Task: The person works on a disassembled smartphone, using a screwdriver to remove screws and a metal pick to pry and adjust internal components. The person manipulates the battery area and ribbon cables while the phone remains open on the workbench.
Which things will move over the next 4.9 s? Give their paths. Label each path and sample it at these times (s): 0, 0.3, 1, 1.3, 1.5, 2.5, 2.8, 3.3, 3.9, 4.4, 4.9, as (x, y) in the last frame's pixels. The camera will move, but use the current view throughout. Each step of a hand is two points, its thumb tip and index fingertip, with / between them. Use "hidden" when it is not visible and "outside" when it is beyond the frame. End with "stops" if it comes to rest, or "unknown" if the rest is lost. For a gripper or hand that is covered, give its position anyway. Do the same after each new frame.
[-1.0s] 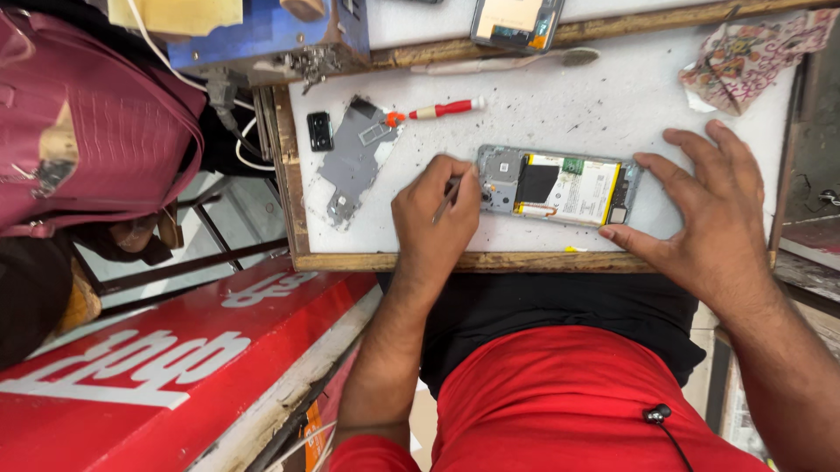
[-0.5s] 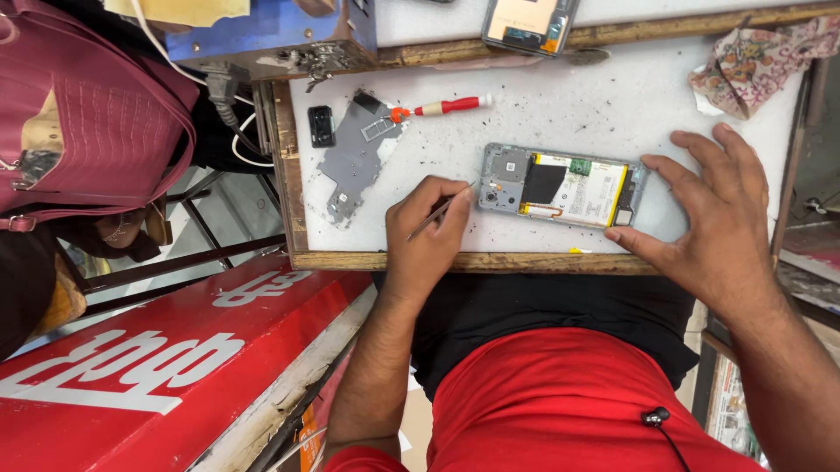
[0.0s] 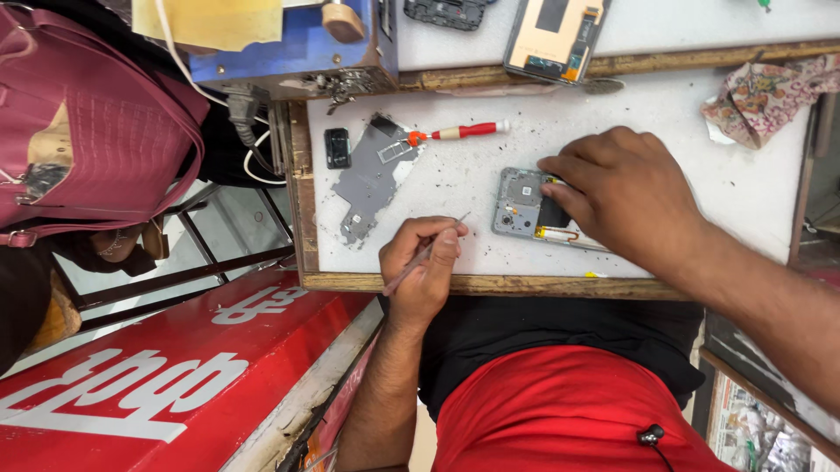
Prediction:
thin metal pick: (424, 254) (424, 253) (483, 243) (512, 229) (517, 232) (501, 238) (501, 238) (498, 238) (491, 235) (497, 237) (478, 255)
left hand: (453, 234)/(452, 226) (453, 232)/(446, 225) (498, 222)/(495, 204) (527, 205)/(527, 191) (534, 205)/(532, 196) (508, 203)/(507, 200) (516, 205)/(513, 200) (512, 207)/(511, 204) (508, 203)/(504, 200) (513, 201)/(510, 199) (488, 231)/(484, 225)
right hand: (553, 193)/(549, 167) (548, 176)/(557, 165) (571, 198)/(572, 168) (580, 210)/(577, 168) (578, 209)/(576, 168) (576, 211)/(571, 173) stops

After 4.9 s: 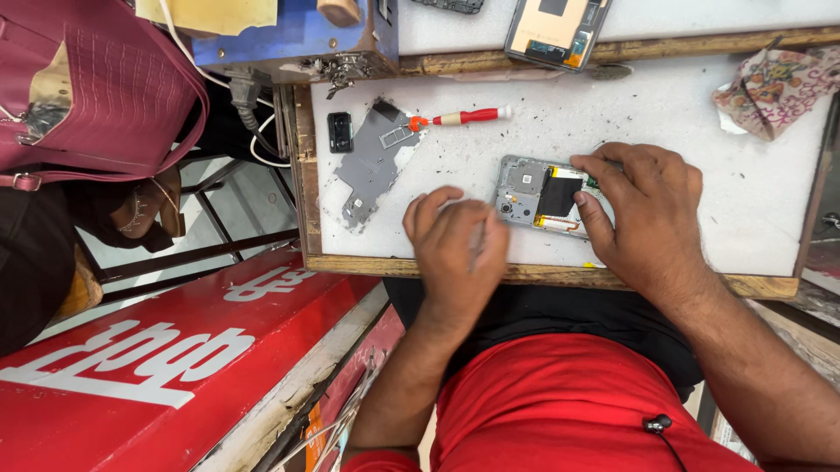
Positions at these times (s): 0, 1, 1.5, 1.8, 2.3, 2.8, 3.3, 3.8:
opened gray smartphone with exposed battery: (574, 199) (581, 203) (585, 198) (596, 195) (600, 188) (583, 186) (583, 186) (576, 204)
thin metal pick: (478, 241) (453, 262) (534, 246) (525, 232) (480, 230) (319, 203) (321, 233) (500, 237)
left hand: (489, 217)/(485, 211) (465, 246)/(462, 237) (550, 231)/(550, 216) (545, 202)/(545, 188) (497, 209)/(495, 195) (329, 181)/(318, 161) (335, 207)/(329, 203) (507, 218)/(503, 209)
right hand: (580, 199)/(578, 165) (640, 235)/(647, 189) (632, 237)/(637, 200) (662, 253)/(706, 174) (671, 229)/(680, 166) (728, 197)/(721, 192) (677, 210)/(685, 173) (608, 251)/(635, 191)

